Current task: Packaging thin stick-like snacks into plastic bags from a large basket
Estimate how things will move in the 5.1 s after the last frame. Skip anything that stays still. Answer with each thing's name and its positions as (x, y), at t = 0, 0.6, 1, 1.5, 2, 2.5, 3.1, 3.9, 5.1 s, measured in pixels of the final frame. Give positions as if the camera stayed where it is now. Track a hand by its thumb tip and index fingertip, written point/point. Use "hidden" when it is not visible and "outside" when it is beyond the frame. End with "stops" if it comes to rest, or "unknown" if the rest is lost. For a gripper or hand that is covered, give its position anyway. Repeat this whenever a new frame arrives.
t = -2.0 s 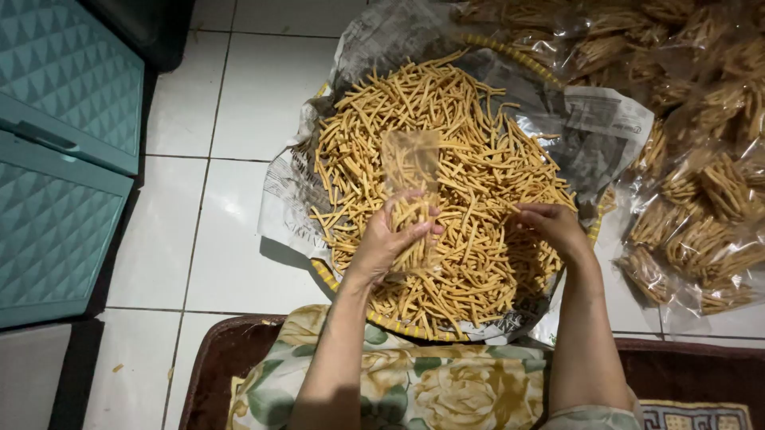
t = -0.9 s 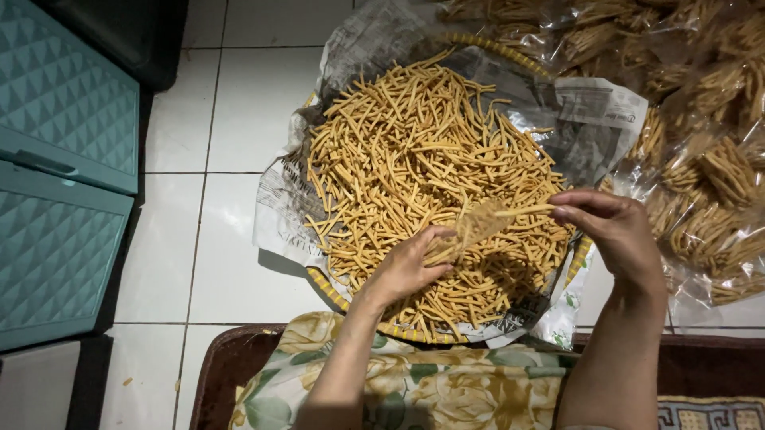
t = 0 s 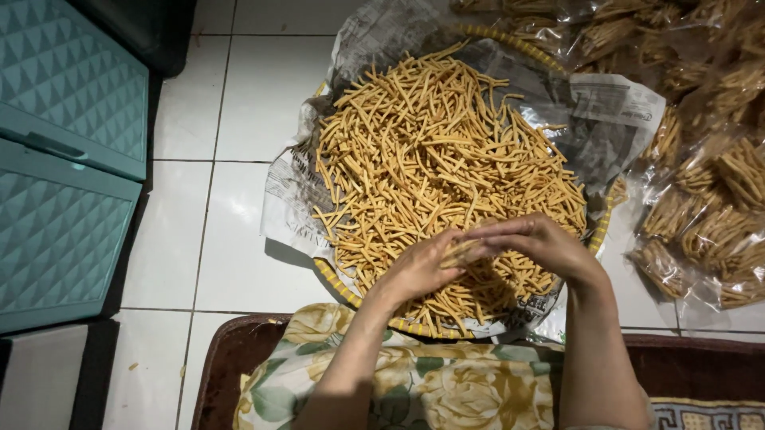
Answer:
clear plastic bag of snack sticks: (461, 252) (456, 248) (466, 247) (372, 193) (379, 193) (409, 204) (455, 225) (476, 235) (477, 256)
small bunch of snack sticks: hidden hidden hidden hidden (477, 204) (501, 231) (539, 192) (507, 228) hidden
left hand: (454, 276)/(463, 241) (465, 275)/(460, 235) (464, 284)/(472, 254) (395, 209)/(378, 179) (385, 198)/(375, 177) (423, 223)/(413, 197) (453, 256)/(455, 223) (448, 257)/(463, 231) (463, 288)/(469, 250)
right hand: (492, 242)/(470, 231) (483, 212)/(468, 222) (485, 229)/(487, 243) (452, 191)/(466, 162) (490, 204)/(491, 200) (515, 241)/(518, 222) (561, 208)/(556, 192) (529, 232)/(512, 221) (506, 233)/(488, 232)

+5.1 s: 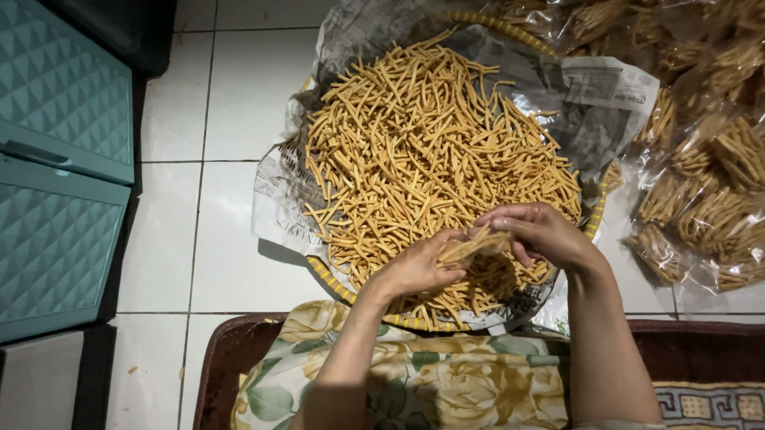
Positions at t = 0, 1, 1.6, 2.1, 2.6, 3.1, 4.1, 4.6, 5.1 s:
clear plastic bag of snack sticks: (471, 248) (456, 257) (448, 265) (446, 266) (445, 267) (444, 266) (459, 242) (452, 252) (447, 253)
left hand: (457, 281)/(463, 242) (477, 283)/(455, 237) (473, 257)/(472, 234) (479, 285)/(469, 239) (473, 280)/(469, 230) (472, 282)/(475, 251) (465, 273)/(460, 235) (464, 271)/(462, 234) (459, 269)/(459, 233)
right hand: (499, 224)/(481, 223) (484, 227)/(473, 223) (478, 227)/(468, 224) (478, 242)/(468, 232) (466, 243)/(455, 230) (474, 218)/(446, 232) (493, 219)/(478, 220) (481, 228)/(466, 223) (470, 246)/(457, 231)

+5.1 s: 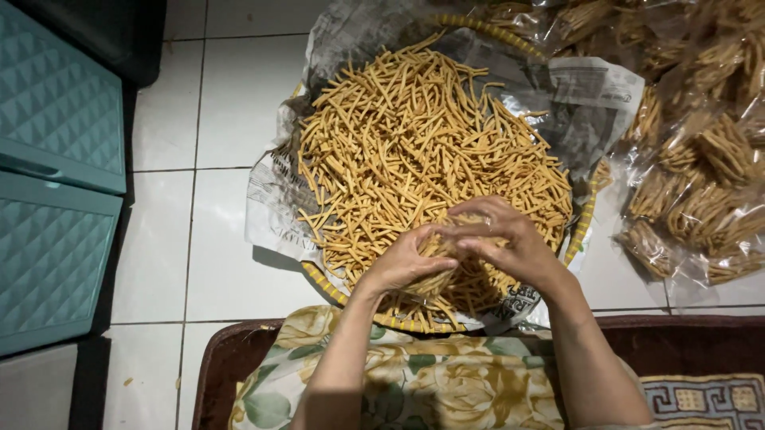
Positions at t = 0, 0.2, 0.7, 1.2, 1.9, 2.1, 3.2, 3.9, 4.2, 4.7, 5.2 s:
clear plastic bag of snack sticks: (440, 253) (439, 259) (467, 231) (460, 215) (465, 236) (456, 244) (427, 220) (435, 223) (450, 239) (446, 256) (436, 269)
small bunch of snack sticks: hidden hidden hidden hidden hidden hidden hidden (522, 182) (535, 177) (477, 234) hidden
left hand: (452, 269)/(451, 233) (447, 274)/(446, 232) (458, 283)/(448, 232) (444, 268)/(434, 222) (458, 279)/(458, 236) (459, 284)/(456, 239) (446, 250)/(445, 223) (434, 248)/(443, 220) (442, 263)/(454, 230) (449, 258)/(458, 238) (443, 239)/(462, 239)
right hand: (461, 246)/(449, 232) (447, 248)/(432, 230) (542, 139)/(542, 138) (532, 140)/(534, 134) (509, 210)/(498, 202) (480, 228)/(472, 225) (495, 194)/(497, 194) (545, 175)/(537, 175) (565, 163)/(552, 163) (489, 210)/(480, 217) (464, 256)/(457, 244)

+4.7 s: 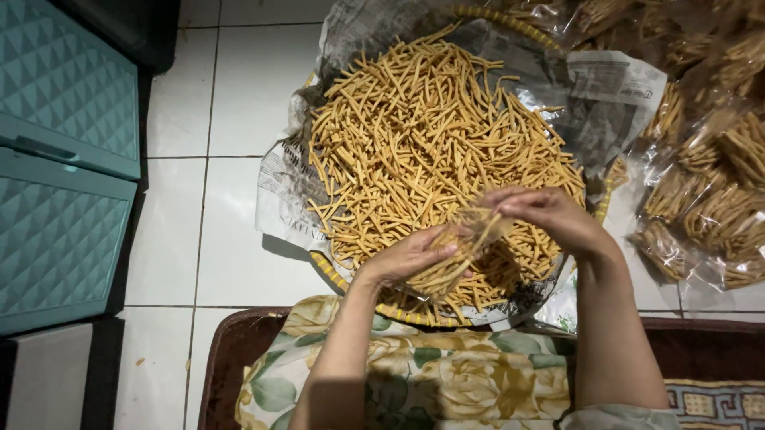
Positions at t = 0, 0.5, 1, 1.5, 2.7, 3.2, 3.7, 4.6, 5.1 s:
clear plastic bag of snack sticks: (455, 251) (445, 263) (444, 250) (456, 260) outside hidden hidden hidden hidden
white and green pack of plastic bags: (561, 305) (561, 305) (561, 305) (561, 305) (561, 305) (561, 305) (590, 307) (643, 298) (597, 293)
left hand: (458, 252)/(468, 233) (453, 233)/(471, 234) (459, 257)/(460, 244) (464, 268)/(460, 237) (419, 217)/(423, 205) (425, 220)/(428, 201) (432, 220)/(435, 199) (597, 288)/(590, 263) (613, 291)/(586, 254)
right hand: (500, 205)/(490, 212) (474, 251)/(467, 239) (484, 242)/(477, 236) (472, 221)/(472, 212) outside (588, 258)/(591, 265) (568, 261)/(585, 273) (631, 269)/(636, 262) (647, 275)/(634, 258)

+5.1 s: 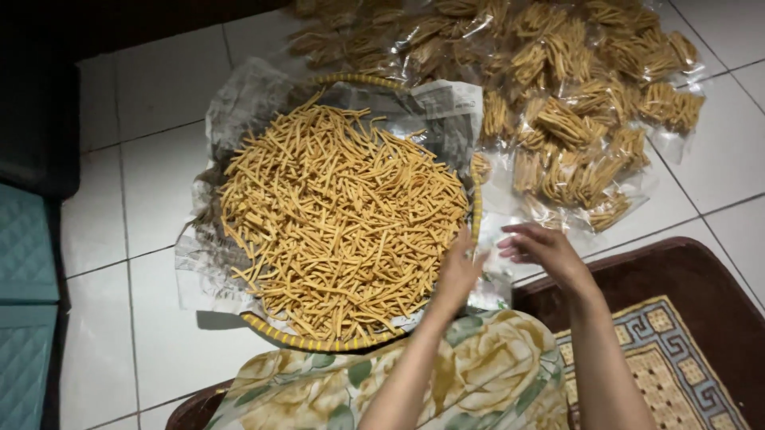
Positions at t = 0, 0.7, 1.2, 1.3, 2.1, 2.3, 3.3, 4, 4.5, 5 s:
empty clear plastic bag: (493, 248) (349, 305) (346, 300) (345, 298) (261, 243) (196, 229) (228, 222) (236, 216) (237, 218) (246, 219)
left hand: (490, 256)/(468, 234) (336, 269)/(336, 267) (342, 262)/(336, 261) (340, 268)/(334, 266) (237, 261)/(238, 249) (220, 257)/(195, 234) (240, 254)/(222, 228) (246, 253)/(234, 231) (245, 253)/(237, 232) (254, 251)/(244, 230)
right hand: (512, 236)/(503, 226) (339, 270)/(340, 269) (348, 263)/(347, 260) (348, 263)/(344, 258) (388, 205)/(387, 181) (372, 222)/(387, 191) (326, 241)/(342, 208) (302, 206)/(334, 178) (318, 199)/(348, 168) (333, 189)/(344, 170)

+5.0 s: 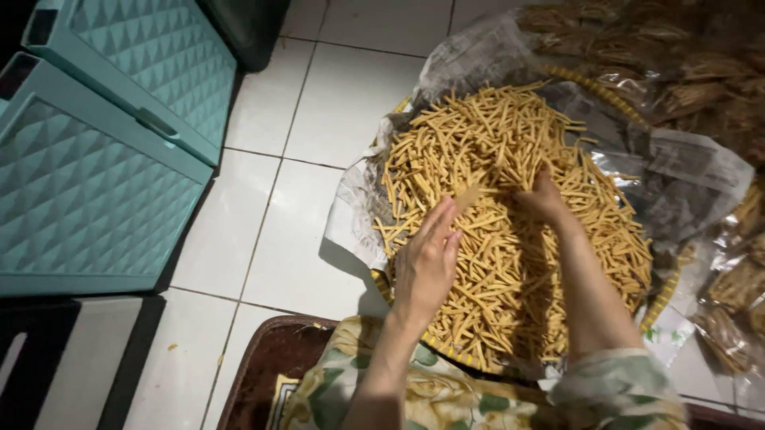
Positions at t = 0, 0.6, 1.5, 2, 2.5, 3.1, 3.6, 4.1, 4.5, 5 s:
empty clear plastic bag: (465, 198) (467, 202) (468, 205) (476, 214) (493, 216) (466, 195) (474, 247) (479, 215) (513, 216) (546, 231)
large handful of snack sticks: hidden hidden (535, 232) (574, 270) (547, 279) (568, 270) (528, 259) (504, 289) (507, 292) (519, 295)
left hand: (457, 235)/(455, 208) (467, 237)/(466, 211) (468, 239)/(469, 214) (489, 254)/(490, 226) (508, 249)/(502, 224) (473, 227)/(452, 198) (474, 245)/(508, 259) (470, 225)/(495, 214) (501, 239)/(520, 239) (533, 265)/(536, 253)
right hand: (516, 193)/(532, 178) (518, 292)/(539, 236) (518, 261)/(537, 239) (562, 251)/(555, 255) (530, 282)/(522, 260) (554, 255)/(548, 244) (494, 267)/(504, 254) (493, 309)/(506, 279) (501, 316)/(489, 297) (497, 304)/(493, 292)

